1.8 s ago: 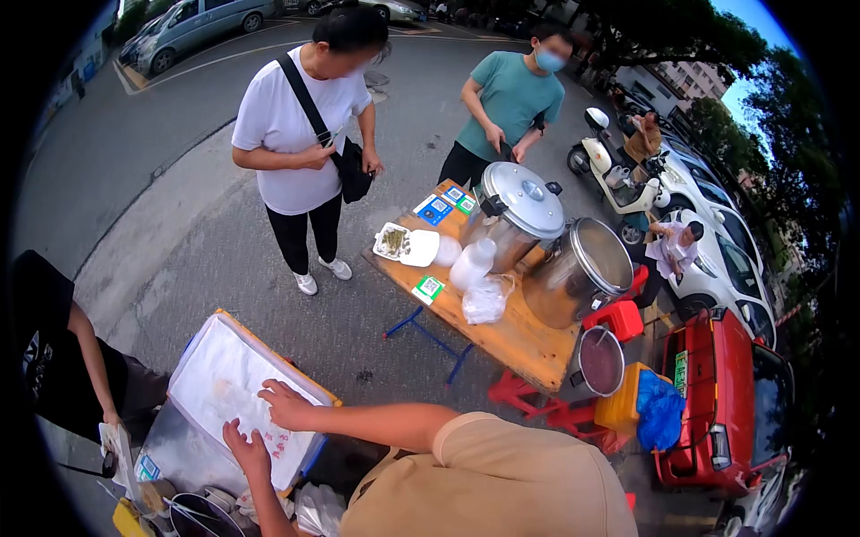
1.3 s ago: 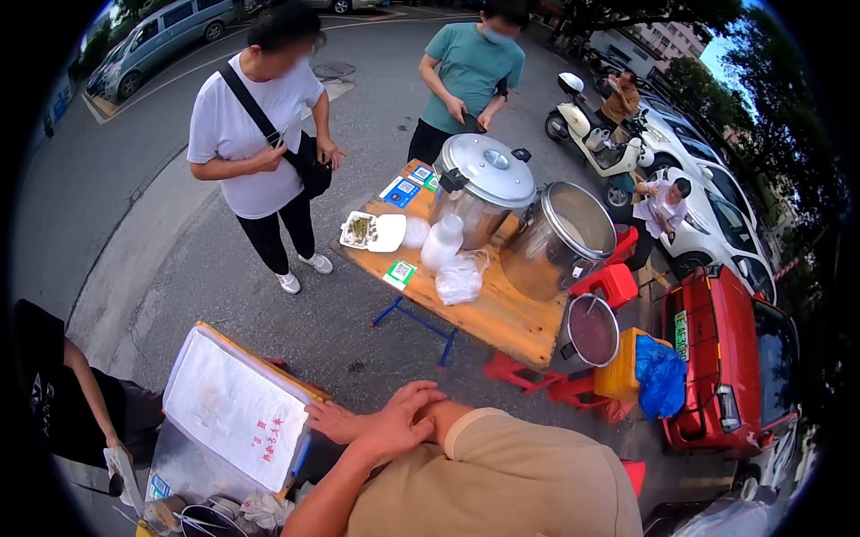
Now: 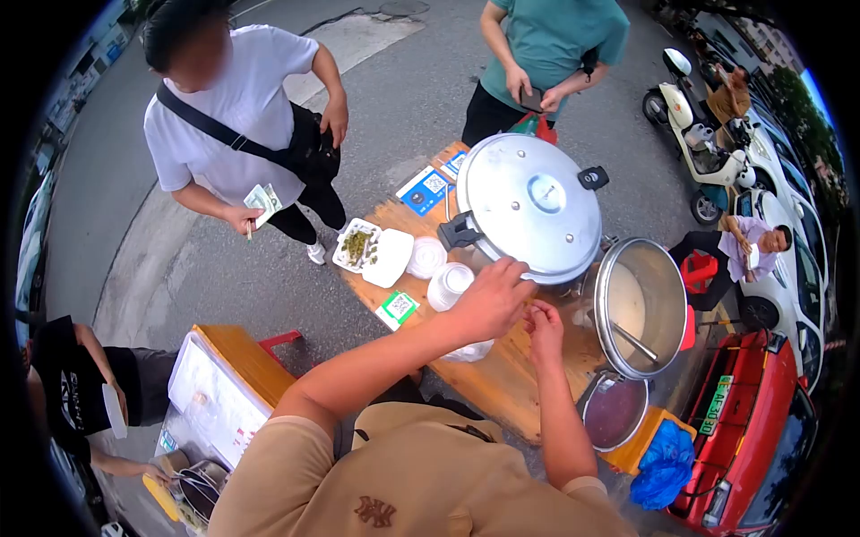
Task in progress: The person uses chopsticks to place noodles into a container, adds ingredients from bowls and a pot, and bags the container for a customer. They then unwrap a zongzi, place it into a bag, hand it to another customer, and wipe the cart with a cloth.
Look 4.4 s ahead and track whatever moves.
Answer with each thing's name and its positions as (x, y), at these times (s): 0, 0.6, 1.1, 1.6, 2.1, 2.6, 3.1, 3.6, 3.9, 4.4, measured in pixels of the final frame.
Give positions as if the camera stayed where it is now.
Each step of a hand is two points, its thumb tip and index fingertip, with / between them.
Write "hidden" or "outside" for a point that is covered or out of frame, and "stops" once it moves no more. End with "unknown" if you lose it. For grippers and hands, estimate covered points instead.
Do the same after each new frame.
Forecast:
banknotes: (262, 204) (262, 204) (262, 204) (262, 204) (244, 395) outside hidden hidden hidden hidden
left hand: (521, 303)/(531, 284) (512, 310)/(516, 282) (308, 316)/(314, 318) (243, 347)/(265, 349) (250, 364)/(251, 359) outside outside (383, 471)/(373, 462) (511, 317)/(536, 287) (515, 243)/(549, 226)
right hand: (535, 305)/(533, 299) (563, 288)/(557, 280) (483, 373)/(479, 372) (464, 365)/(463, 365) (496, 422)/(495, 422) (476, 454)/(473, 454) (407, 472)/(407, 471) (471, 376)/(467, 374) (573, 270)/(564, 269) (570, 254)/(564, 254)

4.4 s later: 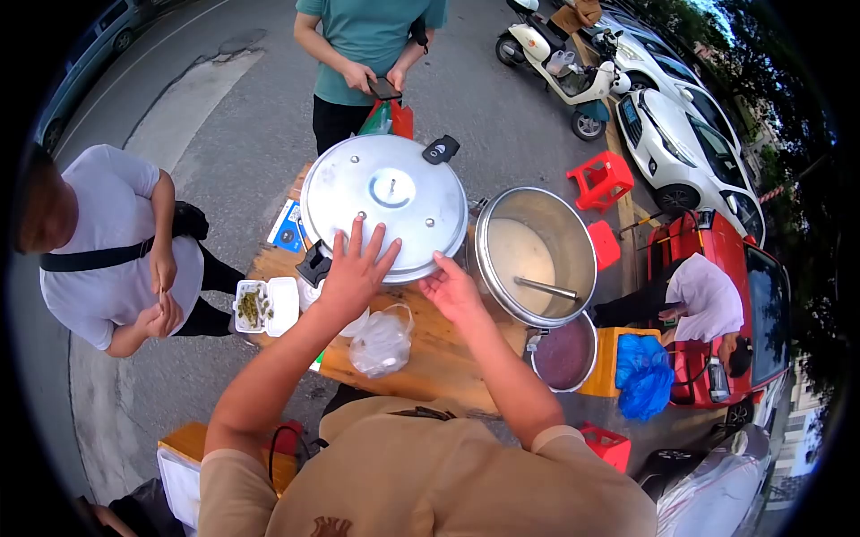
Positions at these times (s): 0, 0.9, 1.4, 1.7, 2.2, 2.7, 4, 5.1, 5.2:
silver pressure cooker lid: (384, 204) (392, 163) (390, 177) (387, 173) (383, 167) (385, 162) (393, 155) (449, 209) (464, 217)
leaf-wrapped zongzi: hidden hidden hidden hidden hidden hidden hidden (555, 447) (566, 462)
zongzi string: hidden hidden hidden hidden hidden hidden hidden (551, 442) (564, 457)
left hand: (375, 269)/(402, 238) (359, 207)/(396, 155) (366, 221)/(401, 170) unknown
right hand: (442, 251)/(436, 252) (448, 210)/(444, 199) (376, 186)/(368, 168) (388, 159)/(378, 148) (401, 151)/(385, 144) (413, 152)/(393, 145) (441, 177)/(424, 168) (586, 450)/(579, 451) (592, 468)/(585, 469)

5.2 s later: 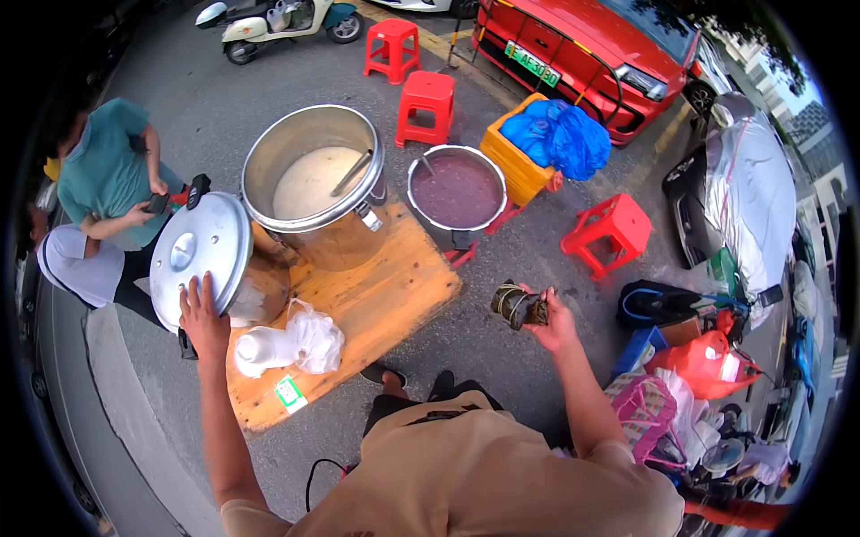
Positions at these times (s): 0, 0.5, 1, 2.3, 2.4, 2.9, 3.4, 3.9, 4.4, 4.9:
leaf-wrapped zongzi: (519, 305) (599, 303) (611, 302) (647, 272) (650, 271) (679, 298) (710, 325) (721, 311) (720, 283) (701, 209)
zongzi string: (511, 303) (594, 298) (607, 295) (648, 268) (652, 267) (694, 299) (719, 358) (731, 354) (730, 297) (707, 225)
left hand: (218, 314)/(208, 270) (232, 303)/(230, 257) (313, 305)/(300, 280) (643, 287)/(644, 277) (648, 287)/(646, 280) (677, 312)/(677, 301) (704, 329)/(716, 324) (722, 315)/(717, 317) (719, 278)/(722, 289) (702, 205)/(701, 216)
right hand: (554, 286)/(545, 294) (630, 299)/(623, 305) (639, 296)/(633, 301) (656, 275)/(660, 276) (660, 275)/(664, 276) (717, 302)/(713, 305) (739, 399)/(736, 399) (745, 433)/(743, 430) (739, 312)/(742, 315) (714, 241)/(710, 238)

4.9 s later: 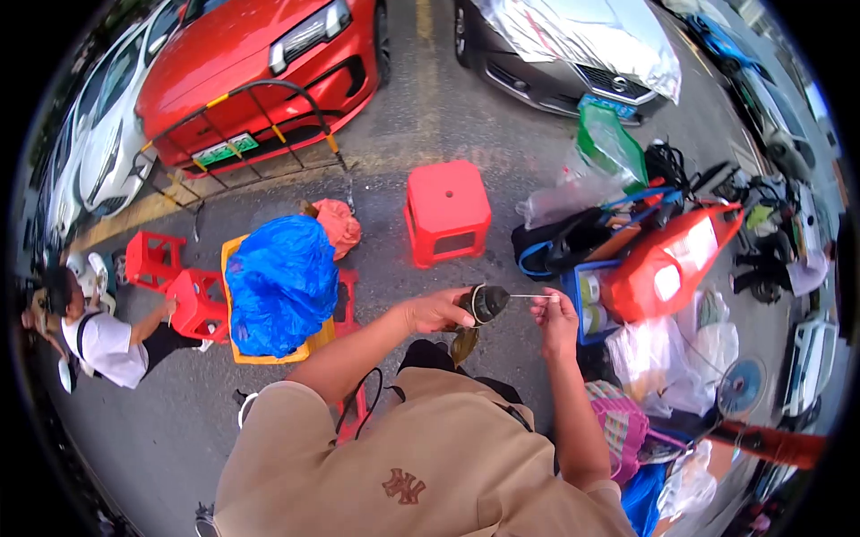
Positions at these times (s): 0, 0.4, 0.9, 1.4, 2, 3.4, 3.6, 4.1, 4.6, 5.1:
leaf-wrapped zongzi: (484, 303) (392, 293) (351, 372) (328, 398) (314, 379) (476, 482) (479, 478) (468, 455) (472, 476) (486, 473)
zongzi string: (521, 297) (436, 284) (373, 237) (280, 174) hidden hidden hidden hidden hidden hidden
left hand: (474, 320)/(497, 297) (386, 286)/(395, 287) (336, 369)/(348, 364) (322, 407)/(327, 394) (308, 392)/(312, 377) (488, 480)/(467, 477) (487, 468)/(469, 469) (474, 449)/(460, 450) (477, 465)/(469, 486) (512, 464)/(497, 491)
right hand: (557, 292)/(546, 288) (482, 236)/(467, 239) (371, 176)/(362, 189) (273, 157)/(271, 165) (261, 218)/(257, 220) (455, 458)/(447, 466) (421, 475)/(413, 480) (362, 430)/(324, 431) (448, 463)/(458, 445) (467, 474)/(467, 469)

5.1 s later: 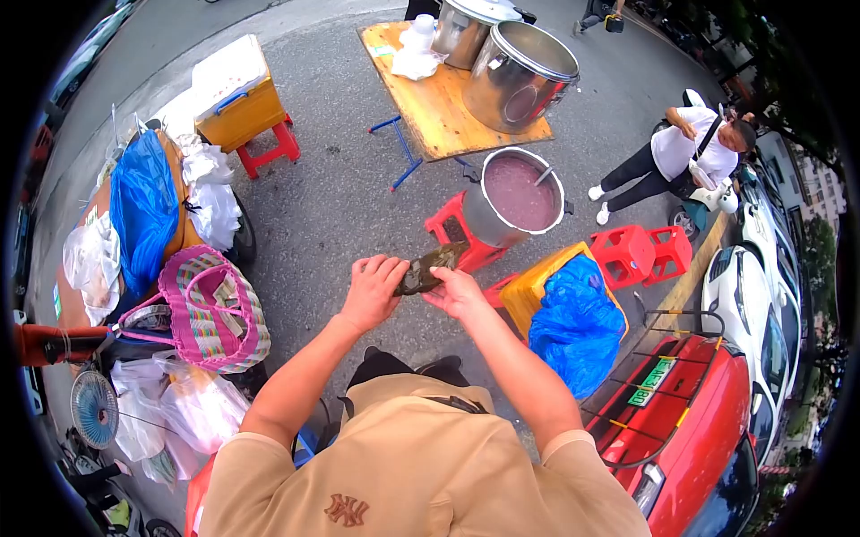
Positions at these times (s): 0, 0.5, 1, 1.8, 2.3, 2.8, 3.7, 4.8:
leaf-wrapped zongzi: (422, 273) (395, 270) (380, 272) (364, 284) (360, 285) (301, 249) (229, 124) (226, 150)
left hand: (400, 295)/(413, 263) (389, 285)/(380, 263) (375, 271)/(373, 251) (358, 277)/(372, 258) (348, 290)/(372, 257) (287, 245)/(316, 226) (224, 123)/(237, 123) (217, 155)/(219, 161)
right hand: (436, 261)/(433, 264) (414, 277)/(409, 277) (430, 300)/(428, 287) (410, 255)/(418, 233) (393, 237)/(398, 239) (368, 209)/(370, 213) (235, 89)/(229, 95) (180, 134)/(175, 136)

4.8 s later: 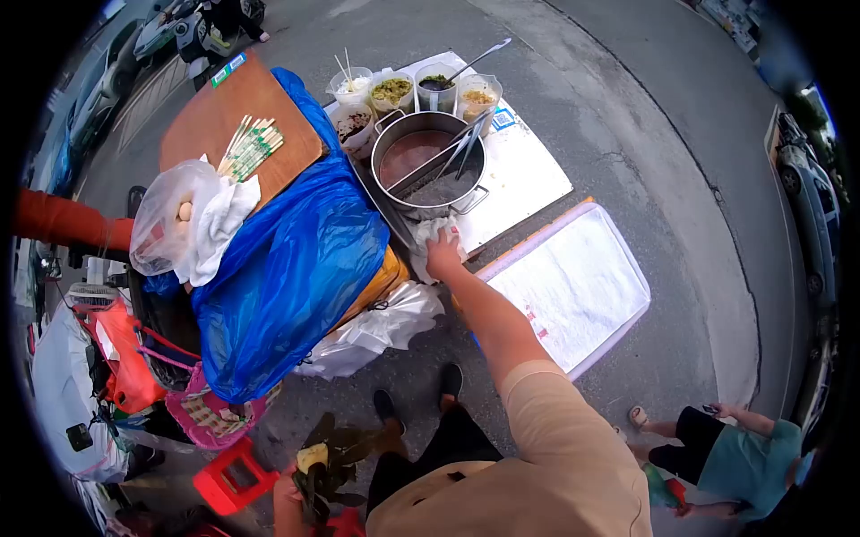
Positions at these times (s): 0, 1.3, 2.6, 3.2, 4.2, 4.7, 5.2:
leaf-wrapped zongzi: (322, 466) (288, 485) (324, 462) (360, 455) (388, 434) (385, 435) (353, 461)
small clear plastic bag: hidden (420, 263) (511, 363) (507, 348) (532, 372) (497, 427) (451, 461)
left hand: (310, 462)/(317, 447) (282, 490)/(283, 473) (304, 467)/(313, 455) (336, 462)/(348, 450) (368, 438)/(382, 419) (366, 447)/(401, 415) (337, 471)/(386, 448)
right hand: (435, 252)/(434, 237) (421, 259)/(437, 246) (552, 336)/(561, 324) (536, 334)/(537, 327) (553, 363)/(553, 359) (508, 434)/(505, 430) (473, 452)/(453, 465)

